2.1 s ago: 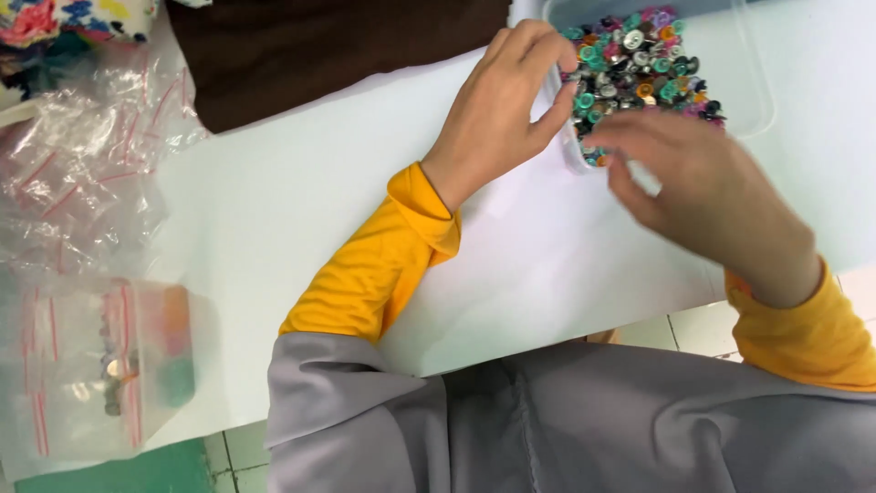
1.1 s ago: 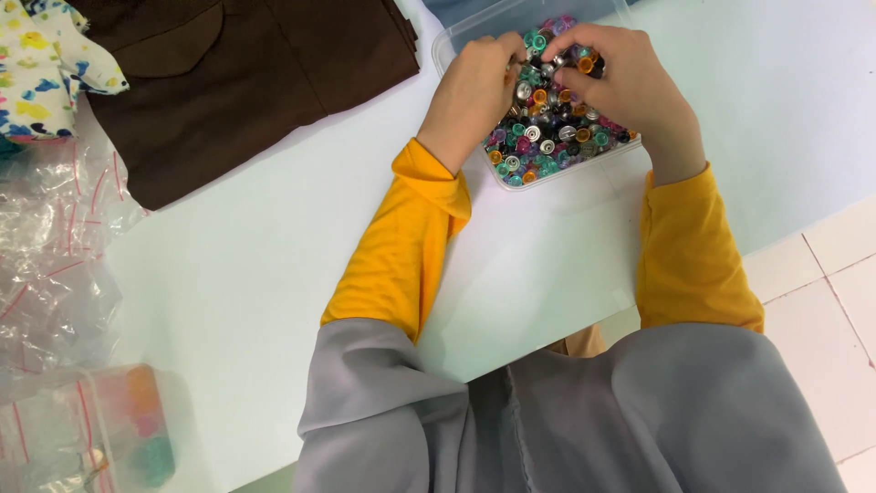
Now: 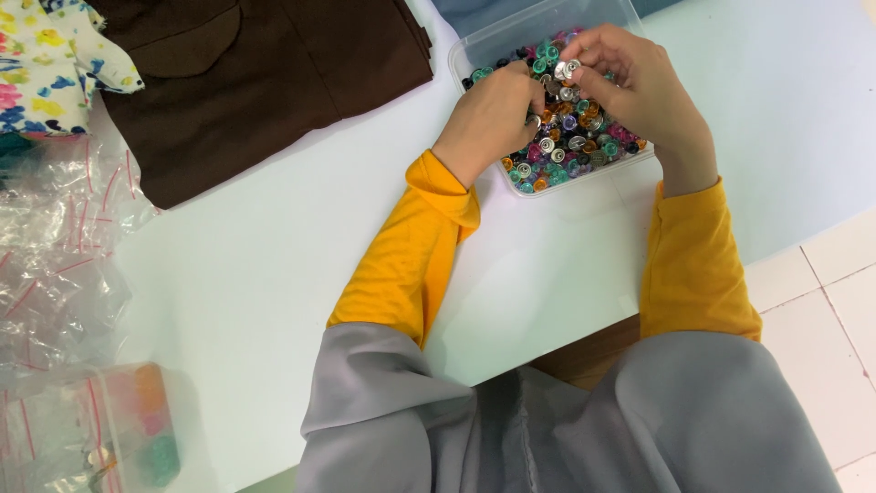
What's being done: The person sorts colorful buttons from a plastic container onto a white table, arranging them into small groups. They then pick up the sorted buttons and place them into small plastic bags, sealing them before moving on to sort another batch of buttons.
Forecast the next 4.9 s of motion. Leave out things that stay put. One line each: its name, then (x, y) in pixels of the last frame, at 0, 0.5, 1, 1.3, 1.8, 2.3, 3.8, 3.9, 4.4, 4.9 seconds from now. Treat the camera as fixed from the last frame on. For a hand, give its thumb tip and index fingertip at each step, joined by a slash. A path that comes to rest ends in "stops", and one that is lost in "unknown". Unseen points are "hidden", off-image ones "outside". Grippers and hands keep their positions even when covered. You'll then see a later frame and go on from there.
round bronze button: hidden (536, 83) (535, 76) (540, 72) (498, 58) (378, 173) (365, 174) stops
round bronze button: (567, 68) (561, 71) (560, 69) (527, 102) (472, 158) (416, 215) (390, 164) stops
left hand: (530, 122)/(539, 117) (530, 81)/(550, 78) (520, 75)/(543, 57) (532, 74)/(540, 66) (489, 65)/(506, 50) (383, 180)/(375, 160) (372, 180)/(364, 171) (373, 181)/(365, 170) (376, 183)/(361, 157) (496, 126)/(494, 100)
right hand: (574, 72)/(565, 60) (565, 77)/(558, 75) (575, 68)/(567, 21) (557, 90)/(553, 87) (566, 56)/(556, 31) (424, 221)/(408, 224) (392, 168)/(388, 165) (392, 169)/(386, 164) (390, 188)/(375, 173) (530, 78)/(516, 64)

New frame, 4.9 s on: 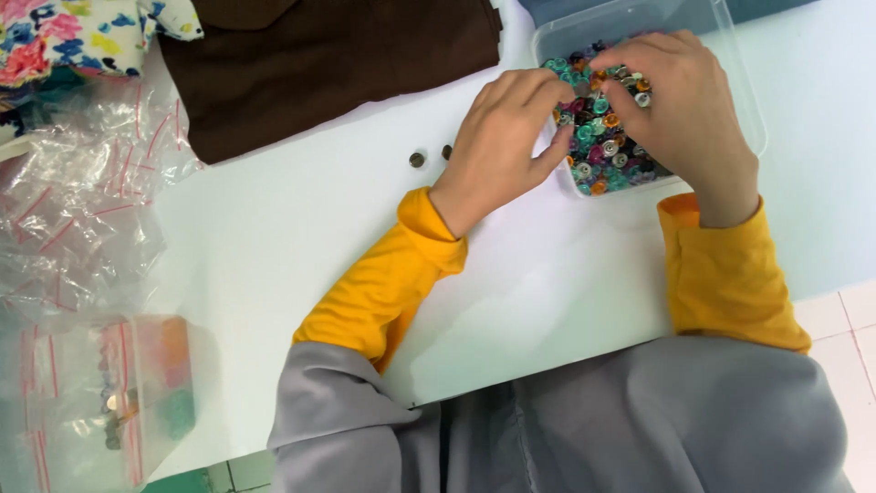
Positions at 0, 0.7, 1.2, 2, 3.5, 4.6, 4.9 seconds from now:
round bronze button: hidden hidden hidden hidden (423, 182) (376, 165) (377, 167)
left hand: (567, 127)/(569, 100) (578, 119)/(574, 113) (576, 105)/(578, 121) (565, 104)/(568, 111) (361, 178)/(350, 165) (356, 185)/(355, 168) (357, 187)/(355, 166)
right hand: (606, 81)/(594, 65) (614, 91)/(611, 89) (629, 69)/(632, 60) (617, 78)/(620, 69) (427, 186)/(417, 173) (381, 169)/(383, 171) (384, 171)/(381, 168)

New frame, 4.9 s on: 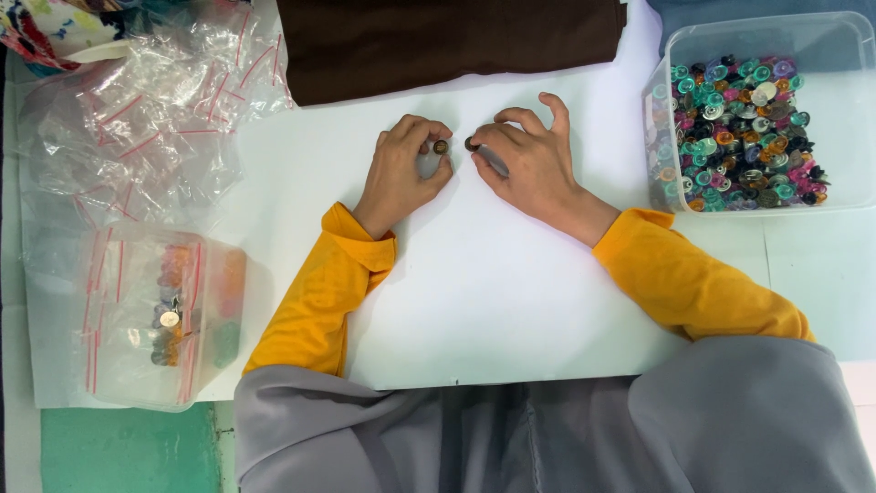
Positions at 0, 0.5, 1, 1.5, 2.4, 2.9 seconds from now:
right hand: (476, 150)/(475, 146) (532, 146)/(552, 118) (542, 135)/(542, 140) stops

